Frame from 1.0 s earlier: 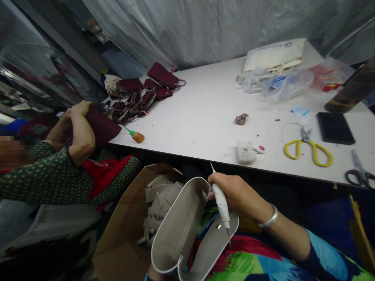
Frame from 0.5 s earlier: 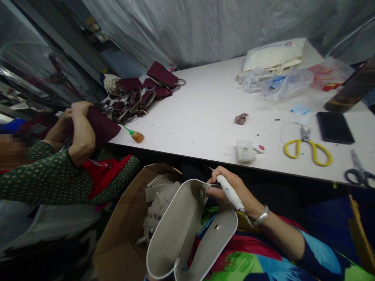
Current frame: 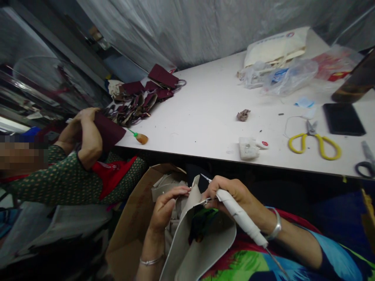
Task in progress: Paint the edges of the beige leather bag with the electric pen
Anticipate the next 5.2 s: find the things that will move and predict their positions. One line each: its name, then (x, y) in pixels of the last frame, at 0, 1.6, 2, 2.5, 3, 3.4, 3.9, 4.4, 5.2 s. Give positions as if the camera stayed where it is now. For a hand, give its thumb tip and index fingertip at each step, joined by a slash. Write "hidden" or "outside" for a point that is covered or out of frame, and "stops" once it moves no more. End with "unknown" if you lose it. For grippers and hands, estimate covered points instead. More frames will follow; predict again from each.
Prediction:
beige leather bag: (193, 238) hidden (221, 201) (229, 192) (230, 192) (227, 196) (230, 199) (234, 199) (233, 193)
white electric pen: (240, 216) (298, 173) (296, 156) (289, 156) (279, 155) (290, 156) (272, 152) (267, 150) (287, 155)
right hand: (205, 204)/(214, 204) (269, 160)/(266, 163) (271, 149)/(270, 150) (266, 149)/(265, 149) (258, 148)/(258, 149) (264, 149)/(263, 152) (253, 154)/(252, 162) (250, 154)/(254, 162) (266, 148)/(264, 151)

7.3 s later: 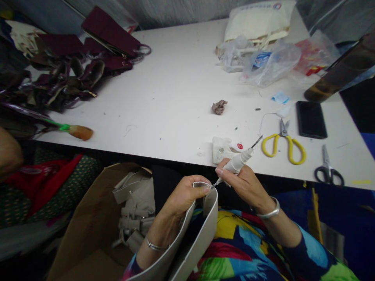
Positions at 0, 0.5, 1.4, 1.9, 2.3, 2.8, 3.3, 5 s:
beige leather bag: (193, 236) (194, 238) outside outside (148, 240) (149, 228) (154, 223) hidden
white electric pen: (237, 162) (259, 203) (233, 227) (229, 243) (207, 230) (190, 249) (193, 225) (256, 255)
left hand: (215, 189)/(210, 188) (216, 190)/(212, 191) (214, 219)/(207, 210) (207, 237)/(205, 214) (58, 273)/(69, 258) (106, 216)/(109, 206) (120, 233)/(128, 228) unknown
right hand: (217, 169)/(221, 179) (220, 196)/(227, 200) (207, 224)/(214, 203) (203, 231)/(207, 223) (188, 217)/(190, 214) (175, 230)/(174, 230) (178, 214)/(180, 213) (219, 226)/(224, 214)

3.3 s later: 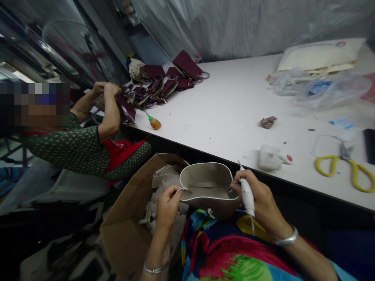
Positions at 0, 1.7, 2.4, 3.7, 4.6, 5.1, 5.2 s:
beige leather bag: (209, 190) hidden (230, 228) (211, 221) (221, 200) (235, 200) (238, 198)
white electric pen: (247, 196) (313, 225) (274, 204) (258, 196) (318, 196) (327, 179) (329, 178)
right hand: (234, 185)/(235, 185) (277, 194)/(279, 192) (249, 196)/(256, 186) (235, 182)/(241, 178) (292, 177)/(284, 172) (298, 161)/(294, 164) (303, 160)/(300, 159)

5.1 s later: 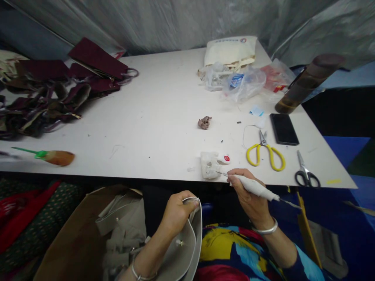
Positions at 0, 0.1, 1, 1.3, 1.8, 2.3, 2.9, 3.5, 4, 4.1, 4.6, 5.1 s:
beige leather bag: (183, 246) (185, 241) (185, 226) (185, 229) (185, 230) (184, 229) (185, 230) (185, 229) (186, 232) (186, 233) (189, 236) (189, 238)
white electric pen: (255, 187) (256, 187) (230, 166) (239, 179) (236, 189) (235, 190) (235, 189) (233, 169) (234, 167) (237, 168) (255, 178) (246, 182)
left hand: (200, 202)/(197, 205) (200, 201)/(197, 205) (194, 196)/(193, 203) (193, 196)/(193, 202) (193, 197)/(192, 202) (192, 197)/(192, 202) (191, 197)/(192, 203) (192, 198)/(192, 204) (193, 199)/(193, 205) (193, 198)/(193, 204) (197, 200)/(197, 204) (198, 202)/(197, 205)
right hand: (231, 174)/(230, 175) (234, 171)/(233, 167) (223, 160)/(220, 156) (228, 169)/(226, 163) (226, 180)/(221, 174) (227, 178)/(220, 174) (226, 179)/(220, 174) (224, 162)/(222, 158) (224, 161)/(222, 152) (225, 161)/(224, 151) (229, 169)/(230, 170) (223, 174)/(224, 175)

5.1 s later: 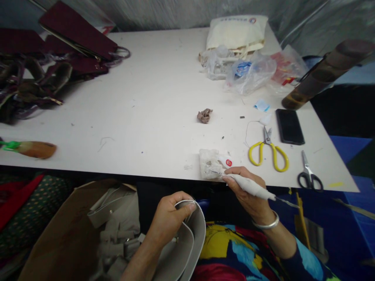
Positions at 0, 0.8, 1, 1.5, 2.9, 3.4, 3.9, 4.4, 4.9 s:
beige leather bag: (185, 245) (179, 260) (180, 263) (182, 263) (177, 253) (177, 262) (176, 266) (176, 267) (172, 277)
white electric pen: (251, 187) (238, 191) (236, 192) (233, 195) (247, 188) (236, 193) (227, 192) (220, 186) (243, 263)
left hand: (195, 205)/(194, 207) (198, 208)/(198, 210) (198, 209)/(198, 210) (199, 211)/(198, 213) (192, 207)/(189, 207) (194, 213)/(190, 211) (195, 215)/(192, 213) (195, 213)/(192, 212) (191, 215)/(187, 213)
right hand: (225, 177)/(225, 177) (215, 191)/(215, 195) (211, 194)/(213, 197) (209, 196)/(212, 204) (221, 176)/(221, 178) (212, 193)/(214, 199) (202, 198)/(205, 203) (198, 194)/(202, 199) (204, 241)/(201, 236)

